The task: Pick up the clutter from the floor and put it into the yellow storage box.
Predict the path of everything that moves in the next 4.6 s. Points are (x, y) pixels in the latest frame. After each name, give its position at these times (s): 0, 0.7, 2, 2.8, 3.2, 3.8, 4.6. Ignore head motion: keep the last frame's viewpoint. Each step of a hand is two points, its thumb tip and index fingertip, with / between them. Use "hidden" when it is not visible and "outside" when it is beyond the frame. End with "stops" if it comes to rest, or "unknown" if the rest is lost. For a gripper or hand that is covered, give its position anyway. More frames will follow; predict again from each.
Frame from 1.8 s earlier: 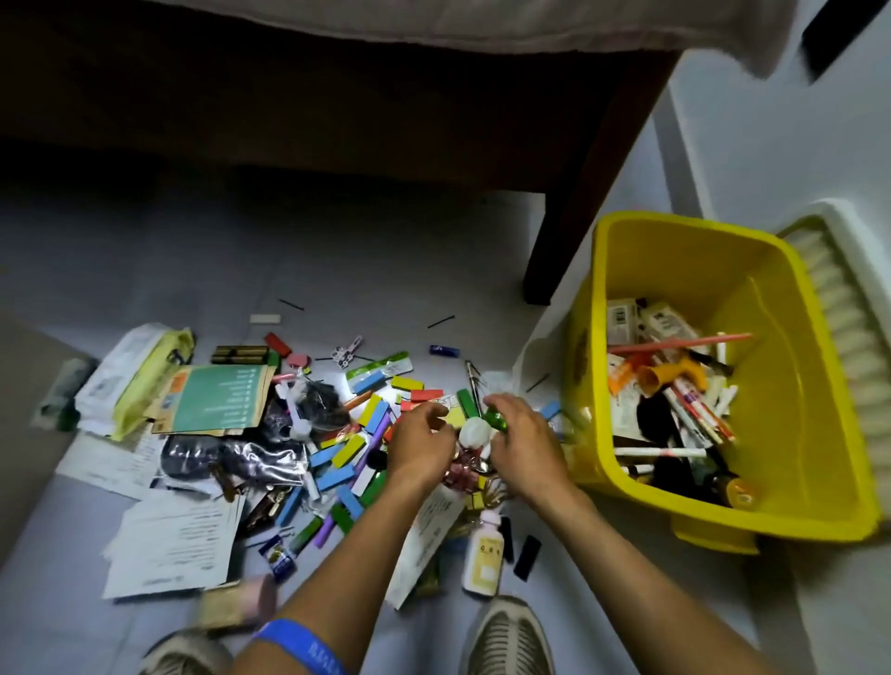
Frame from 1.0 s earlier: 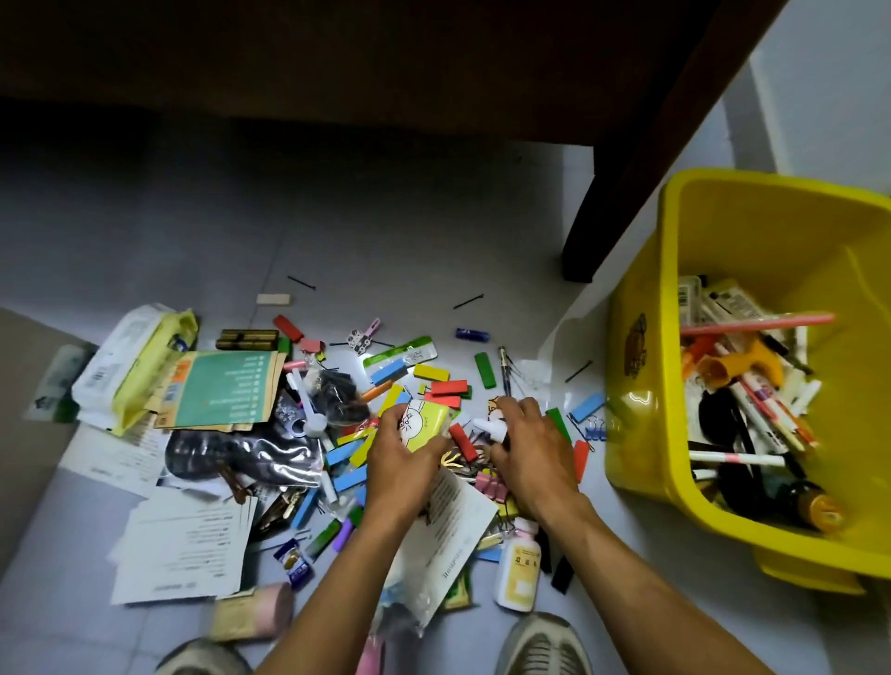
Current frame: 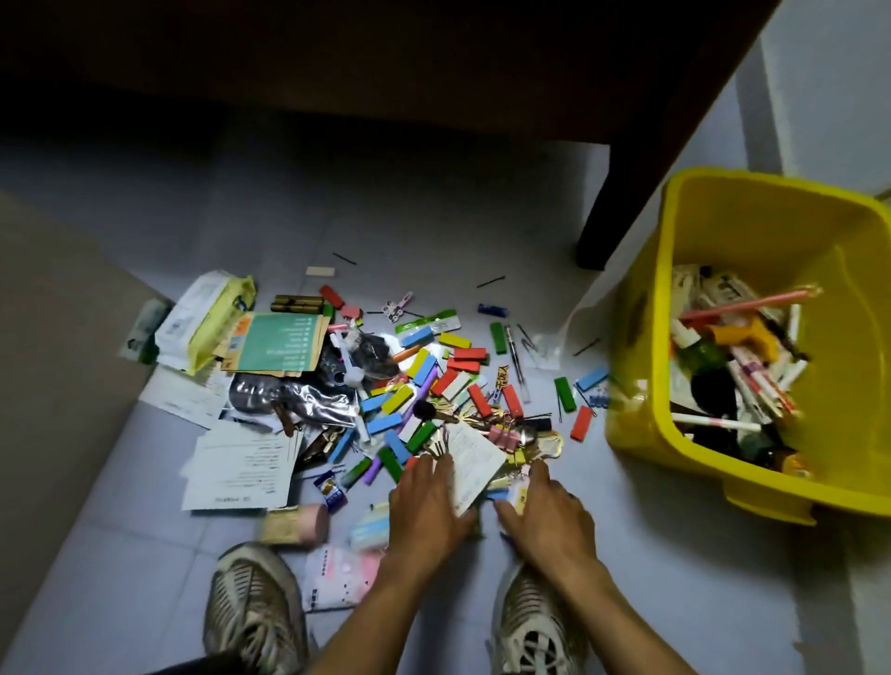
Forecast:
white bottle with yellow label: (519, 493) (539, 428) (524, 419) (749, 376) (732, 419) stops
landscape picture postcard: (471, 461) (391, 408) (396, 410) (507, 286) (718, 327) stops
pill blister pack: hidden (456, 516) (419, 456) (527, 328) (624, 354) (769, 393) (769, 393)
toothpick jar with pink lid: (294, 525) (294, 525) (294, 525) (294, 525) (294, 525) (294, 525) (322, 506)
left hand: (476, 505)/(450, 458) (387, 412)/(345, 360) (435, 464)/(414, 442) (585, 334)/(582, 324) (683, 303)/(662, 282) (414, 477)/(423, 455) (328, 519)/(302, 491)
right hand: (499, 493)/(531, 455) (516, 437)/(528, 410) (522, 440)/(522, 417) (737, 344)/(761, 333) (879, 301)/(843, 295) (474, 482)/(452, 444) (451, 498)/(453, 478)

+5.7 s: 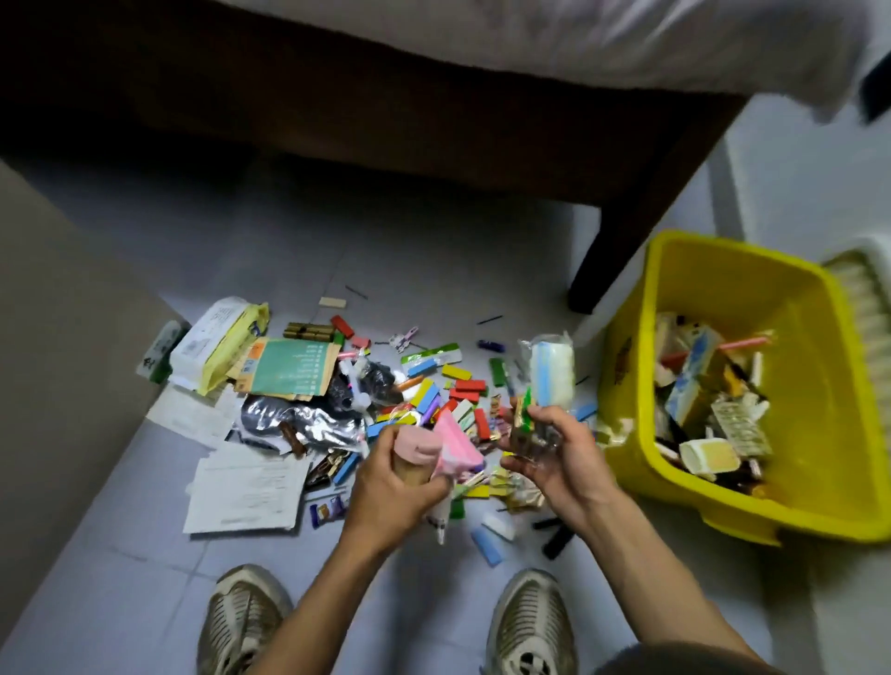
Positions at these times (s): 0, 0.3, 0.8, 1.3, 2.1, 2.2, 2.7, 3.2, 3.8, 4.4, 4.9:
toothpick jar with pink lid: (415, 454) (655, 346) hidden hidden hidden hidden hidden hidden hidden hidden hidden
pink and white packet: (454, 452) (706, 379) (730, 404) hidden hidden hidden hidden hidden hidden hidden hidden
white and blue wrapped roll: (551, 373) (817, 354) (857, 426) stops
small green and gold box: (529, 431) (715, 409) hidden hidden hidden hidden hidden hidden hidden hidden hidden
green and tan paper packets: (287, 367) (287, 367) (287, 367) (287, 367) (315, 297) (317, 289) (331, 337) (332, 352) (581, 335) (747, 331) (747, 331)
yellow and white wet wipes pack: (219, 344) (219, 344) (219, 344) (219, 344) (211, 322) (201, 301) (360, 348) (365, 363) (657, 386) (736, 341) (736, 345)
black eye mask in plastic wrapper: (301, 423) (301, 423) (301, 423) (301, 423) (301, 423) (301, 423) (291, 407) (227, 409) (521, 384) (701, 386) (690, 383)
left hand: (459, 479)/(426, 438) (734, 369)/(666, 340) (527, 392)/(513, 376) (271, 385)/(264, 370) (205, 337)/(181, 324) (202, 324)/(185, 307) (270, 386)/(238, 386) (203, 388)/(196, 388) (498, 341)/(498, 325) (664, 395)/(671, 361) (670, 394)/(668, 345)
right hand: (524, 415)/(508, 409) (734, 379)/(727, 375) (558, 393)/(549, 378) (354, 403)/(349, 394) (329, 308)/(318, 305) (324, 298)/(315, 303) (357, 350)/(358, 346) (365, 368)/(363, 361) (658, 391)/(658, 355) (742, 380)/(767, 334) (688, 436)/(696, 386)

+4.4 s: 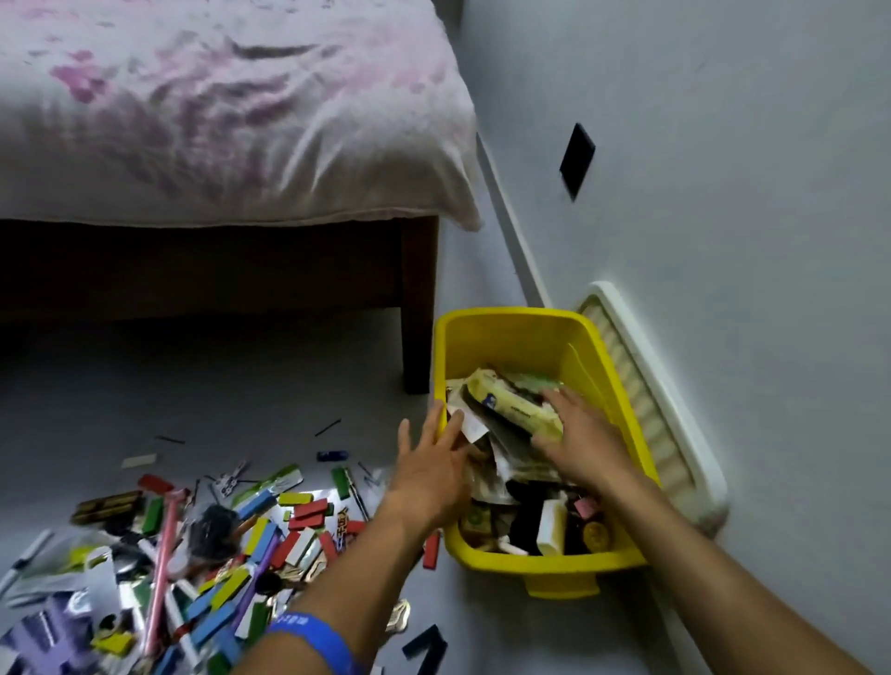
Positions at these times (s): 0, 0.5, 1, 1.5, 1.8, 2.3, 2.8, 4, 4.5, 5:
yellow and white wet wipes pack: (512, 404) (527, 401) (488, 421) stops
long pink stick: (161, 571) (161, 571) (161, 571) (161, 571) (139, 558) (87, 571) (86, 605) (142, 513) (206, 477) (292, 447)
small plastic bag of black items: (213, 533) (213, 533) (213, 533) (213, 533) (219, 530) (178, 581) outside (164, 548) (201, 527) (279, 453)
stack of white printed cards: outside outside outside outside outside outside outside (79, 613) (109, 562) (157, 493)
single white printed card: outside outside outside outside outside outside outside outside outside (167, 504)
left hand: (470, 473)/(474, 433) (482, 466)/(474, 416) (401, 513)/(398, 461) (100, 658)/(114, 623) (144, 602)/(138, 593) (113, 623)/(114, 611) outside outside outside (160, 502)/(116, 471)
right hand: (531, 436)/(542, 386) (518, 498)/(516, 443) (387, 473)/(375, 446) (174, 592)/(164, 552) (181, 561)/(197, 528) (121, 566)/(146, 553) (74, 637)/(79, 639) (104, 581)/(128, 551) (143, 537)/(169, 514) (200, 471)/(216, 481)

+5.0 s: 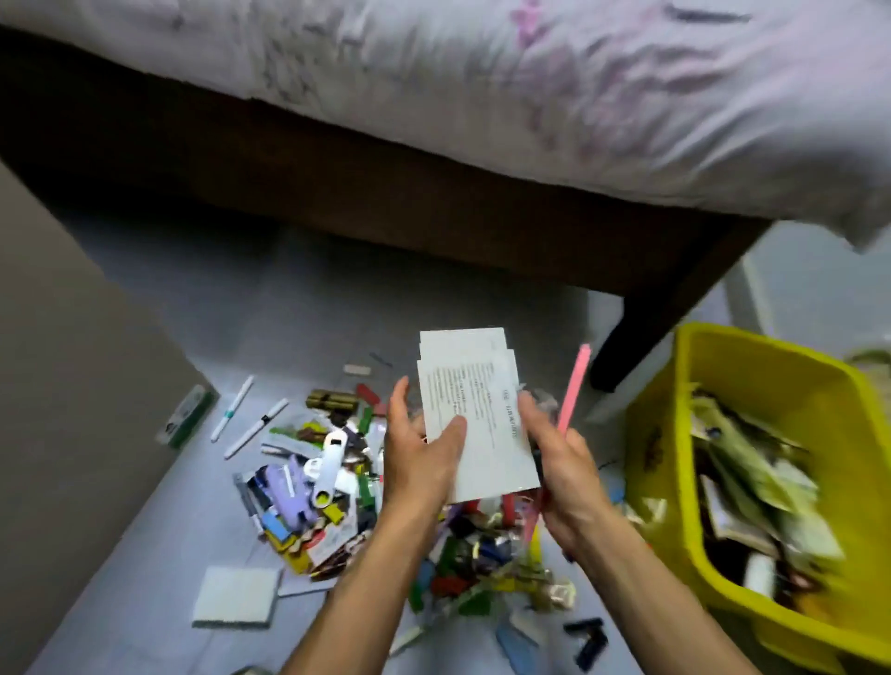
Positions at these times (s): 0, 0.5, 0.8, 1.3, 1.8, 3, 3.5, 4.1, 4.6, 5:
long pink stick: (565, 411) (849, 488) (820, 529) (778, 589) stops
small plastic bag of black items: (540, 411) hidden hidden hidden hidden hidden hidden hidden hidden (799, 573)
stack of white printed cards: (473, 413) (764, 493) (728, 542) (741, 558) (735, 515) stops
purple stapler: (287, 494) (287, 494) (287, 494) (287, 494) (287, 494) (282, 500) (276, 515) (354, 475) (765, 519) (765, 519)
flat silver bottle opener: (330, 468) (330, 468) (330, 468) (330, 468) (330, 468) hidden (331, 477) (455, 464) (890, 510) hidden
left hand: (454, 419)/(421, 380) (692, 450)/(675, 427) (618, 456)/(613, 435) (579, 454)/(589, 447) (536, 466)/(547, 455) (271, 500)/(277, 490) (278, 505)/(276, 491) (362, 477)/(373, 448) (741, 452)/(726, 457) (498, 514)/(506, 508)
right hand: (506, 406)/(493, 417) (816, 481)/(843, 467) (712, 462)/(728, 408) (725, 477)/(719, 453) (669, 447)/(671, 426) (337, 476)/(329, 462) (336, 488)/(349, 476) (445, 450)/(430, 443) outside/(866, 480) (620, 563)/(598, 552)

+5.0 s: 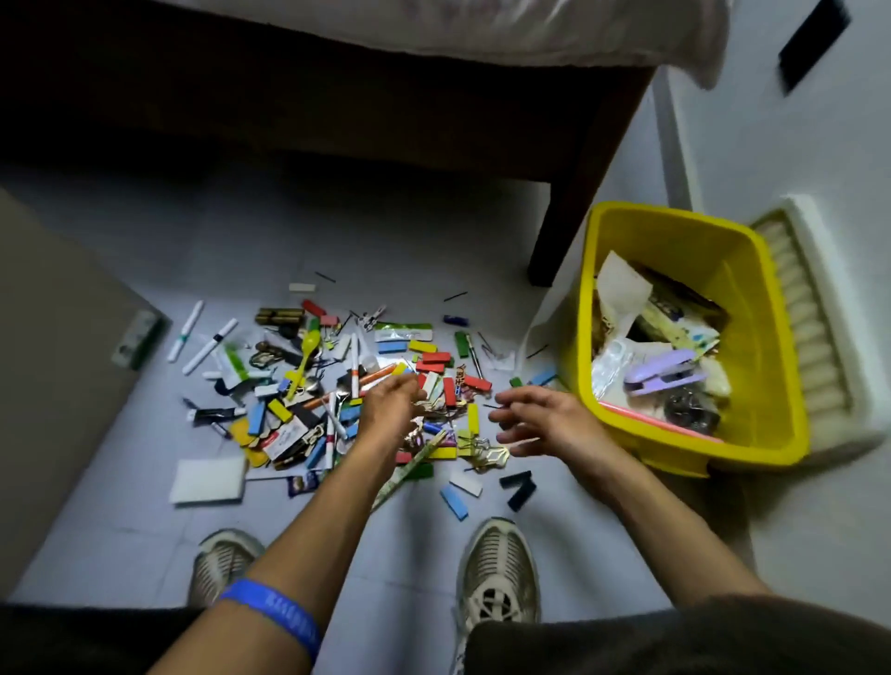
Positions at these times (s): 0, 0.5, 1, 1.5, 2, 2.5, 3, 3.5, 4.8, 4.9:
handful of blue, white and green blocks: hidden (465, 517) (457, 497) (450, 479) (442, 460) (409, 468) (372, 500) (357, 504) (357, 454) (353, 454)
handful of black, red and yellow blocks: (518, 488) (508, 486) (520, 469) (550, 441) (514, 412) (499, 423) (492, 436) (483, 425) (423, 454) (423, 453)
left hand: (417, 383)/(425, 378) (439, 509)/(454, 495) (461, 482)/(476, 474) (492, 496)/(499, 482) (445, 456)/(456, 444) (413, 444)/(421, 431) (382, 501)/(374, 496) (359, 512)/(361, 497) (369, 454)/(360, 443) (364, 452)/(354, 441)
right hand: (512, 404)/(496, 398) (510, 499)/(506, 472) (522, 455)/(509, 453) (530, 430)/(537, 421) (508, 411)/(516, 406) (496, 421)/(502, 416) (492, 425)/(485, 424) (476, 422)/(483, 421) (440, 456)/(435, 442) (442, 455)/(435, 442)

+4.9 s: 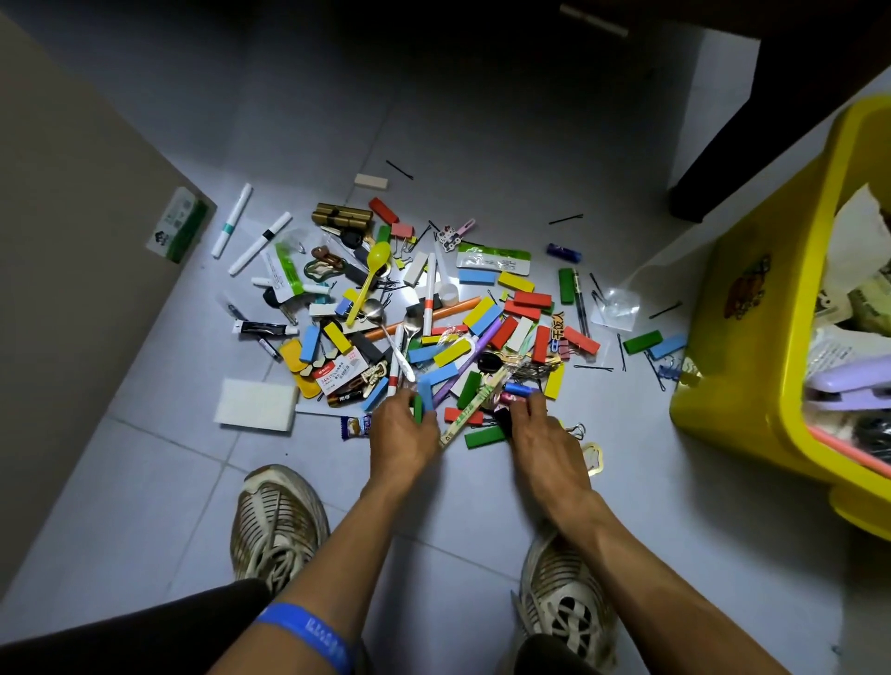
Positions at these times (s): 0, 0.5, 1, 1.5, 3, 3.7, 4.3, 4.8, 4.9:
handful of blue, white and green blocks: (419, 405) (452, 458) (466, 470) (449, 415) (468, 400) (465, 381) (478, 343) outside outside
handful of black, red and yellow blocks: (504, 420) (503, 422) (513, 429) (488, 435) (558, 369) (580, 383) (650, 351) outside outside
left hand: (432, 406)/(420, 389) (455, 435)/(458, 456) (478, 482)/(470, 455) (457, 420)/(454, 395) (482, 393)/(470, 387) (471, 384)/(454, 369) (500, 346)/(496, 355) outside outside
right hand: (526, 426)/(517, 407) (497, 429)/(503, 410) (509, 428)/(514, 414) (499, 443)/(495, 424) (551, 373)/(573, 359) (560, 374)/(563, 375) (642, 323)/(639, 322) outside outside

